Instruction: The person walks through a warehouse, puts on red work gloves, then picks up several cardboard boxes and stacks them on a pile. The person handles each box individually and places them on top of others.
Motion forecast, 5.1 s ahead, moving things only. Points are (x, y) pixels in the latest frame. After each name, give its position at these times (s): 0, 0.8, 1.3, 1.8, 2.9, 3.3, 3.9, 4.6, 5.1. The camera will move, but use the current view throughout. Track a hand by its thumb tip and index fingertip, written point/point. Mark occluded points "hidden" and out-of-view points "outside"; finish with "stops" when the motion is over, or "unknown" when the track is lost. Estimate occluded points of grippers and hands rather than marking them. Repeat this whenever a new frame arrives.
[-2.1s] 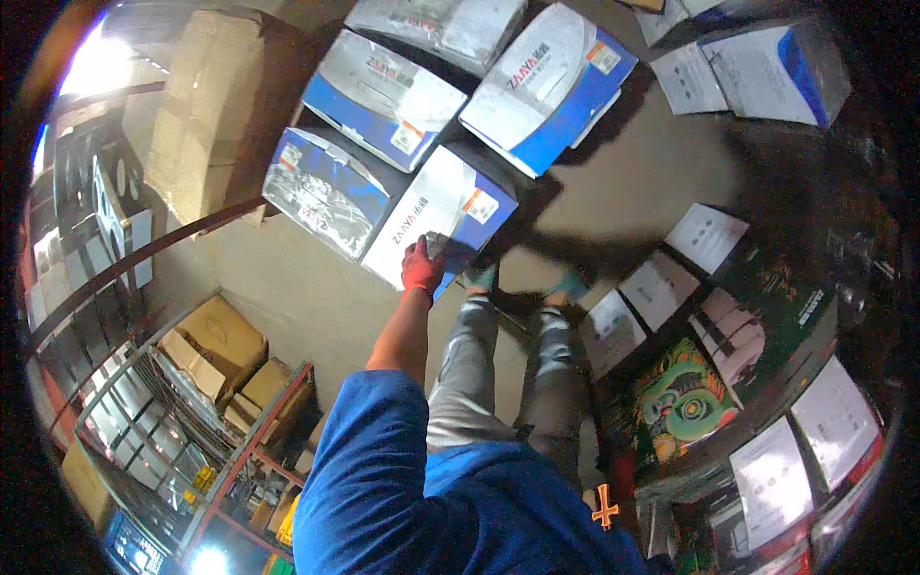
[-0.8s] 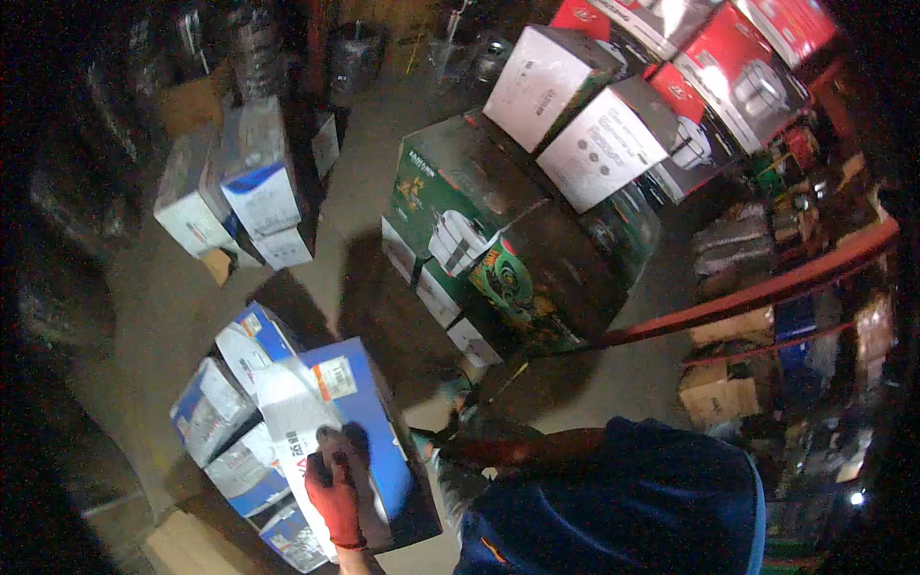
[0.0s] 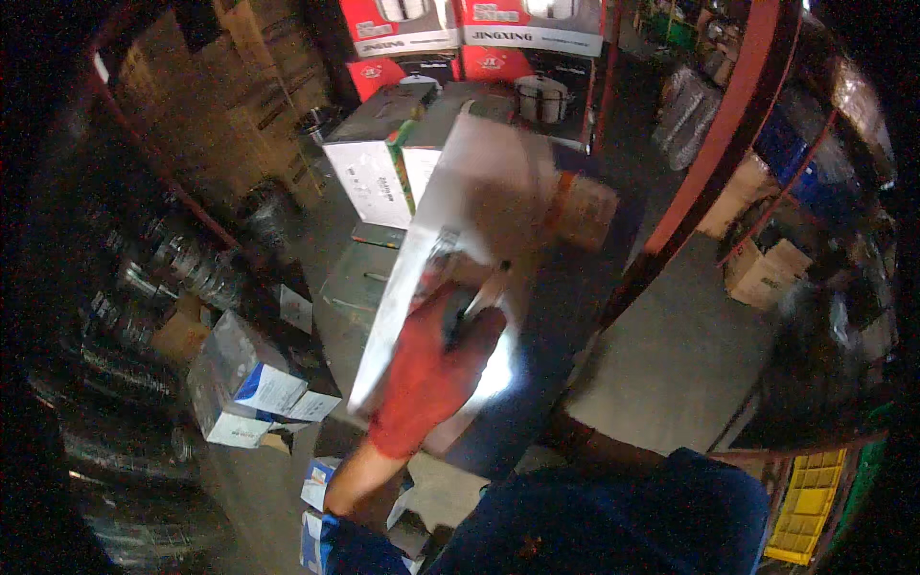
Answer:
white and blue ZAAYA box: (496, 295) (566, 183) (539, 270) (530, 270) (546, 280) (508, 278) (516, 269) (541, 289) (541, 289)
left hand: (486, 305)/(484, 284) (602, 170)/(593, 151) (472, 348)/(439, 307) (388, 280)/(383, 281) (400, 566)/(397, 562) outside (410, 531)/(402, 522) (419, 554)/(421, 551) (373, 563)/(377, 565)
right hand: (511, 401)/(505, 405) (582, 251)/(570, 252) (554, 335)/(543, 333) (549, 329)/(539, 328) (573, 315)/(577, 302) (527, 303)/(548, 289) (526, 304)/(577, 286) (541, 374)/(550, 351) (489, 467)/(483, 463)

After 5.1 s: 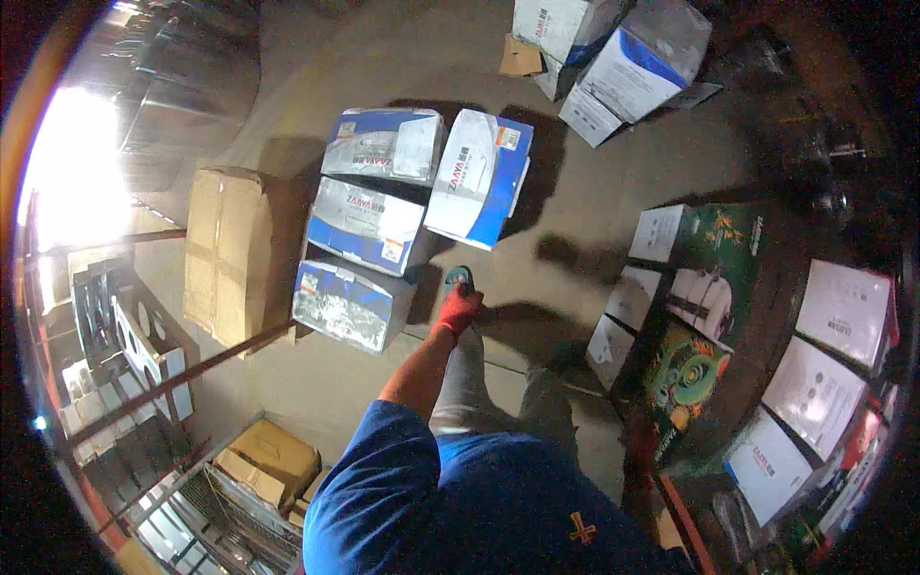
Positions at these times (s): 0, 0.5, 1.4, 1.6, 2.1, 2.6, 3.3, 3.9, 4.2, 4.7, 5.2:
white and blue ZAAYA box with loose flap: (479, 178) (484, 176) (488, 179) (503, 189) (527, 224) (535, 230) (556, 235) (552, 233) (552, 236) (548, 238) (546, 240)
left hand: (483, 292)/(471, 285) (493, 190)/(477, 182) (487, 183)/(486, 190) (498, 197)/(499, 202) (501, 234)/(504, 236) (505, 232)/(502, 234) (555, 234)/(571, 226) (554, 237)/(568, 225) (548, 243)/(562, 231) (543, 268)/(554, 231) (541, 268)/(550, 233)
right hand: (641, 424)/(641, 412) (565, 457)/(565, 452) (548, 417)/(548, 414) (549, 362)/(551, 358) (547, 243)/(544, 241) (542, 250)/(541, 238) (552, 246)/(562, 223) (556, 243)/(568, 231) (555, 245)/(558, 236) (552, 244)/(556, 237) (553, 247)/(552, 247)

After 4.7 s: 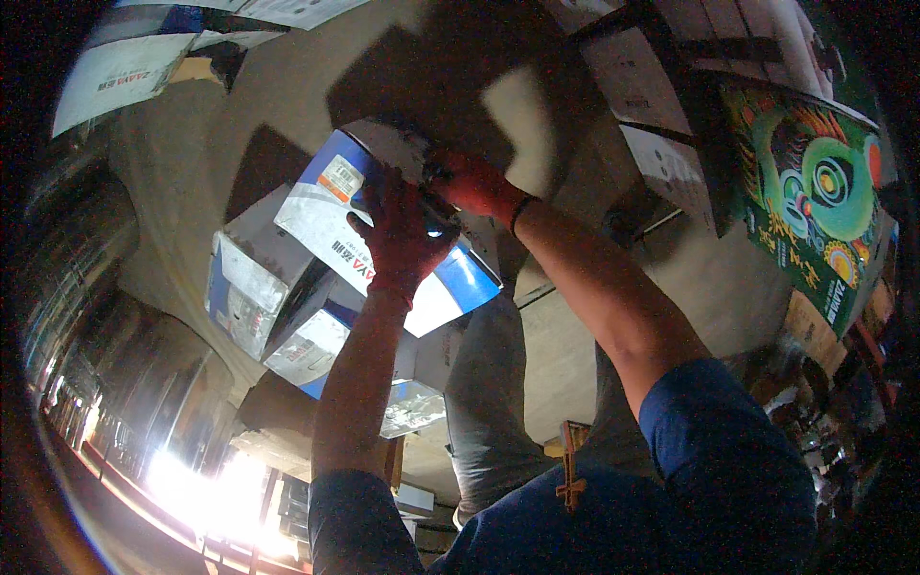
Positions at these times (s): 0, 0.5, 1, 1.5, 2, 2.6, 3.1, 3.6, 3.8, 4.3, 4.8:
left hand: (453, 227)/(408, 177) (453, 226)/(411, 181) (448, 250)/(448, 209) (445, 248)/(451, 223) (443, 251)/(448, 230) (442, 246)/(447, 227) (446, 242)/(451, 213) (440, 234)/(388, 213) (428, 230)/(391, 214) (437, 225)/(394, 215) (443, 228)/(394, 214)
right hand: (428, 189)/(426, 170) (434, 190)/(438, 182) (433, 189)/(437, 174) (435, 186)/(438, 172) (437, 188)/(443, 173) (438, 190)/(441, 173) (438, 190)/(444, 174) (426, 203)/(427, 188) (431, 212)/(422, 187) (433, 207)/(427, 177) (441, 200)/(440, 185)

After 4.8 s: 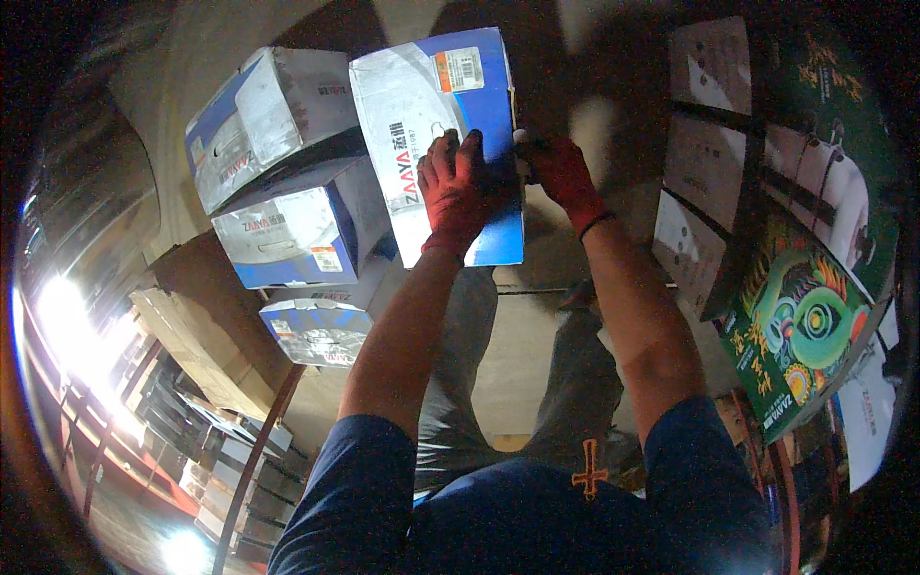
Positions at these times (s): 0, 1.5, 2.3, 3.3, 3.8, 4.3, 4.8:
right hand: (515, 152)/(519, 140) (798, 394)/(797, 362) unknown

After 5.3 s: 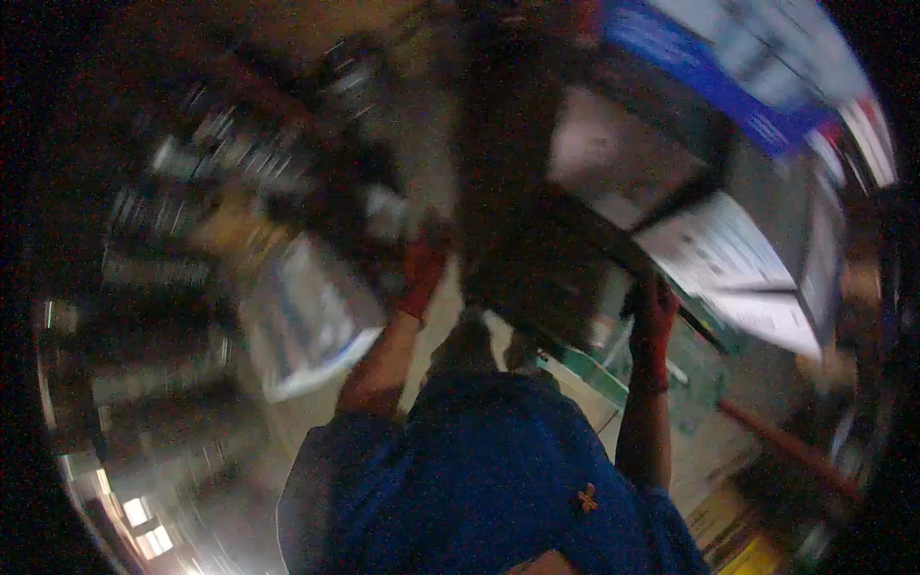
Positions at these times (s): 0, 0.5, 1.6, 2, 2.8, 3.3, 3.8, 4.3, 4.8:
dusty ZAAYA steamer pot box: (319, 309) (319, 309) (319, 309) (319, 309) (339, 320) (319, 321) (388, 500) (663, 384) hidden
left hand: (457, 241)/(447, 223) (450, 438)/(446, 429) (345, 444)/(349, 436) (277, 315)/(278, 310) (298, 286)/(302, 279) (256, 341)/(228, 305) (152, 440)/(128, 381) (499, 400)/(500, 350) unknown
right hand: (648, 274)/(636, 288) (522, 357)/(521, 345) (459, 401)/(464, 392) (416, 386)/(418, 386) (370, 362)/(376, 358) (454, 380)/(483, 373) (676, 552)/(709, 485) (696, 505)/(708, 497) unknown

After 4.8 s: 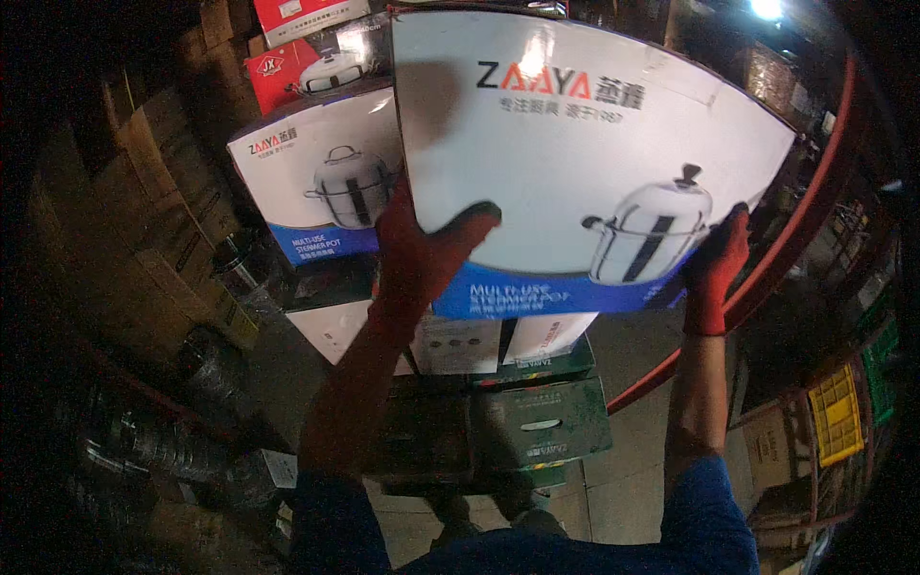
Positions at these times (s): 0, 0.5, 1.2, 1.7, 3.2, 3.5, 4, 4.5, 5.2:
dusty ZAAYA steamer pot box: (575, 172) (509, 135) (500, 153) (519, 187) stops
left hand: (484, 221)/(445, 179) (463, 123)/(437, 96) (471, 158)/(449, 121) (380, 410)/(356, 394) outside outside outside unknown
right hand: (728, 220)/(730, 205) (605, 131)/(605, 134) (584, 152)/(589, 151) (643, 259)/(623, 249) outside outside outside outside outside

